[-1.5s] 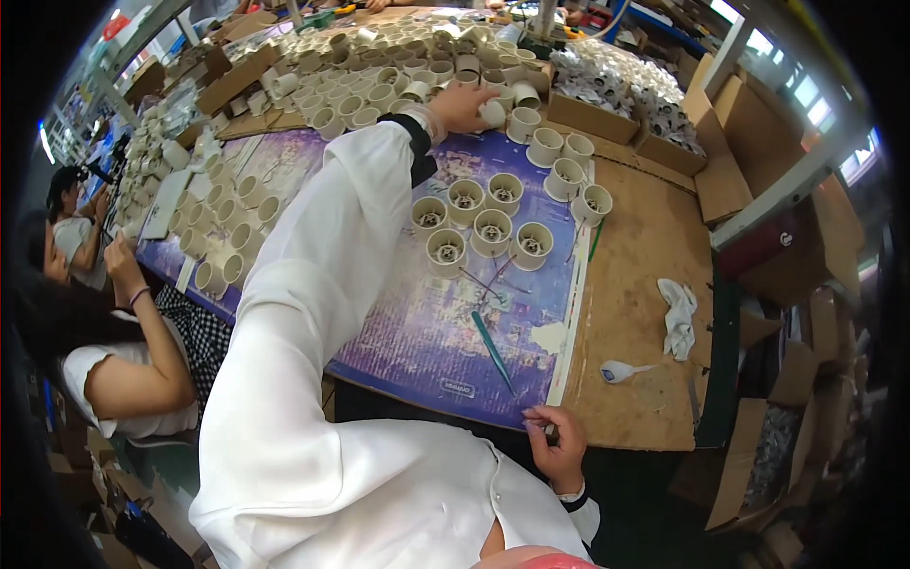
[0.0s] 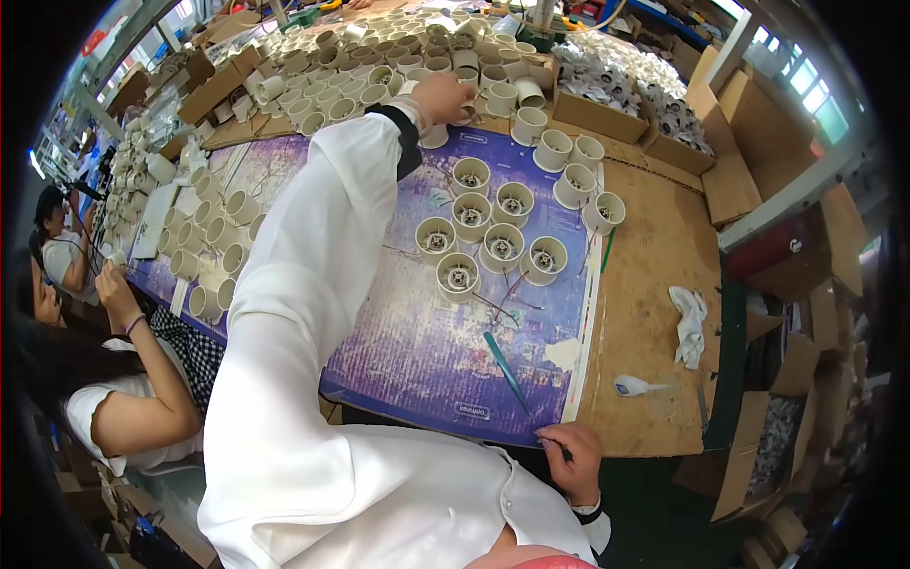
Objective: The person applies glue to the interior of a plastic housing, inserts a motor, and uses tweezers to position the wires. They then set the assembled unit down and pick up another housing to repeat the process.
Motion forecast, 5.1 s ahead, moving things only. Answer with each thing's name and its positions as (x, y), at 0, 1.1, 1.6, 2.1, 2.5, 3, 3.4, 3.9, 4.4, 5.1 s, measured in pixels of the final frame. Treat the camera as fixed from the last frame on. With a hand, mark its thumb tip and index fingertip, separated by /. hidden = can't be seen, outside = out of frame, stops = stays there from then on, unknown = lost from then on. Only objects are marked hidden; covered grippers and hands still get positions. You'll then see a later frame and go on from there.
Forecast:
cream plastic housing with motor and wires: hidden hidden hidden (378, 260) (378, 260) (378, 260) (357, 265) (366, 364) (401, 384) (419, 405)
cream plastic housing: (464, 111) (479, 148) stops
cream plastic housing: hidden (429, 104) (450, 117) (458, 128) (458, 128) (458, 128) (458, 128) (458, 128) (458, 128) hidden
left hand: (467, 118)/(471, 95) (418, 93)/(401, 80) (452, 127)/(436, 103) (443, 120)/(442, 108) (456, 102)/(452, 95) (447, 127)/(442, 111) (380, 268)/(365, 221) (400, 364)/(377, 311) (425, 386)/(409, 344) (435, 371)/(428, 331)
right hand: (545, 440)/(545, 434) (544, 436)/(544, 430) (546, 436)/(545, 431) (539, 442)/(540, 434) (541, 447)/(541, 439) (545, 434)/(546, 428) (537, 436)/(536, 429) (510, 410)/(512, 397) (483, 409)/(485, 396) (473, 390)/(474, 367)

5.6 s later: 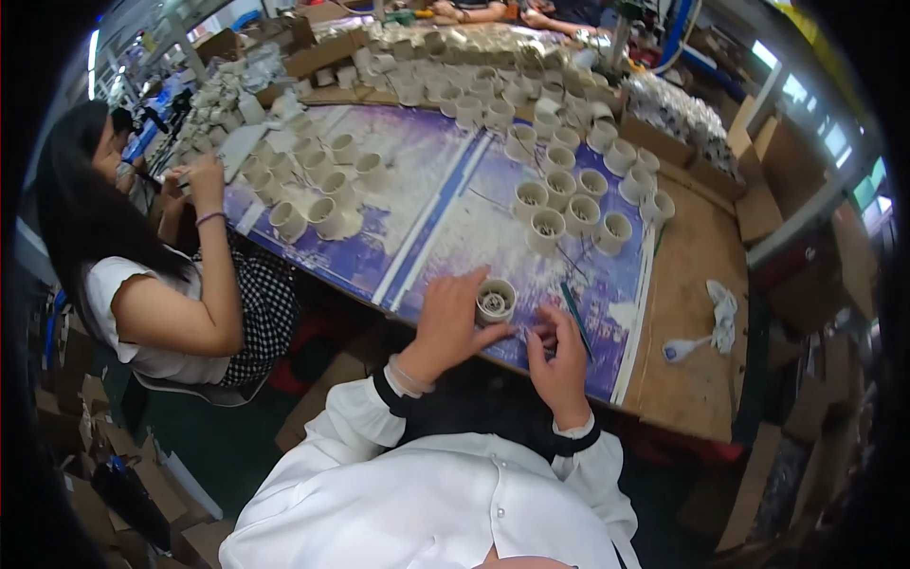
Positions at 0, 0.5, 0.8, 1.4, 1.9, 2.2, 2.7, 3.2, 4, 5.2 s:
cream plastic housing with motor and wires: (495, 302) (497, 289) (489, 294) (504, 306) (512, 302) (497, 299) (500, 297) (498, 297) (499, 310) (484, 277)
small white glue bottle: (680, 349) (680, 349) (680, 349) (680, 349) (680, 349) (686, 346) (687, 344) (647, 338) (613, 334) (593, 330)
left hand: (507, 327)/(486, 266) (503, 312)/(488, 253) (508, 329)/(492, 272) (516, 323)/(514, 255) (523, 335)/(516, 262) (513, 334)/(502, 254) (509, 325)/(503, 256) (512, 322)/(506, 259) (494, 316)/(491, 250) (487, 290)/(475, 237)
right hand: (536, 335)/(544, 306) (525, 321)/(536, 288) (520, 318)/(527, 280) (560, 327)/(565, 300) (713, 369)/(740, 363) (698, 342)/(721, 332) (679, 349)/(687, 342) (634, 343)/(641, 332) (597, 352)/(600, 337) (592, 338)/(595, 323)

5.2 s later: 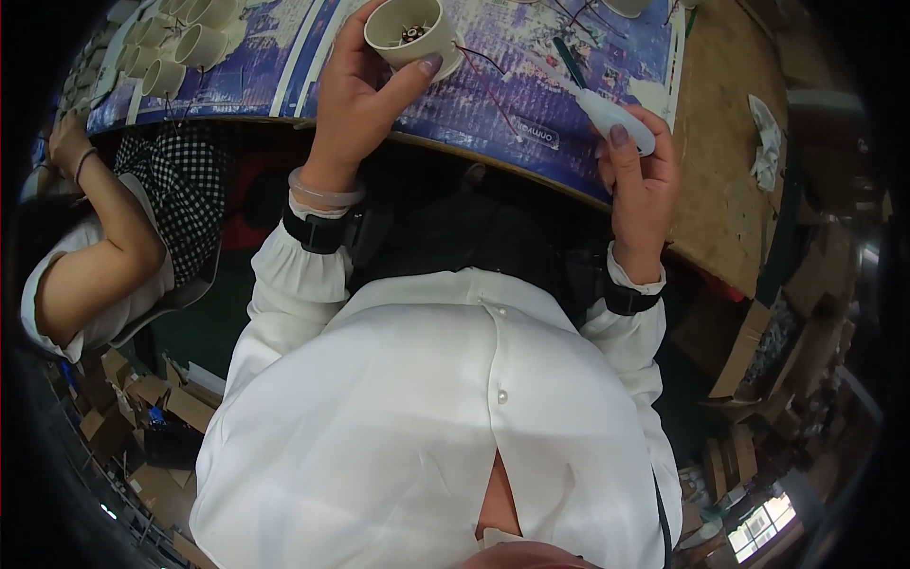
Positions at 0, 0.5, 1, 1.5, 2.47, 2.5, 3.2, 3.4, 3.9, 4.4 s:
cream plastic housing with motor and wires: (411, 34) (410, 45) (406, 42) (407, 44) (445, 63) (445, 63) (451, 64) (454, 65) (458, 72) (465, 76)
left hand: (432, 61)/outside (432, 63)/outside (432, 81)/outside (429, 82)/outside (453, 101)/(447, 21) (452, 101)/(448, 22) (460, 104)/(453, 24) (464, 103)/(456, 26) (471, 107)/(456, 33) (476, 109)/(459, 38)
right hand: (610, 133)/(612, 111) (621, 122)/(621, 99) (631, 122)/(619, 100) (621, 114)/(607, 99) (630, 120)/(618, 102) (630, 120)/(618, 103) (638, 126)/(628, 106) (634, 126)/(627, 109) (639, 132)/(633, 114) (634, 133)/(632, 118)

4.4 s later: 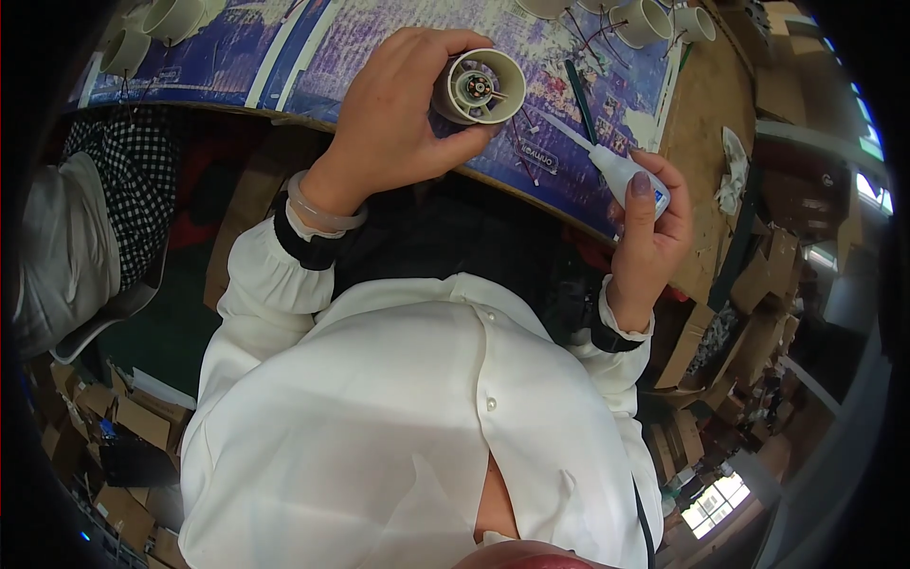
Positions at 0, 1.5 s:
small white glue bottle: (627, 179) (671, 202)
left hand: (484, 123)/(488, 49) (466, 118)/(475, 45)
right hand: (639, 173)/(634, 154) (687, 210)/(670, 174)

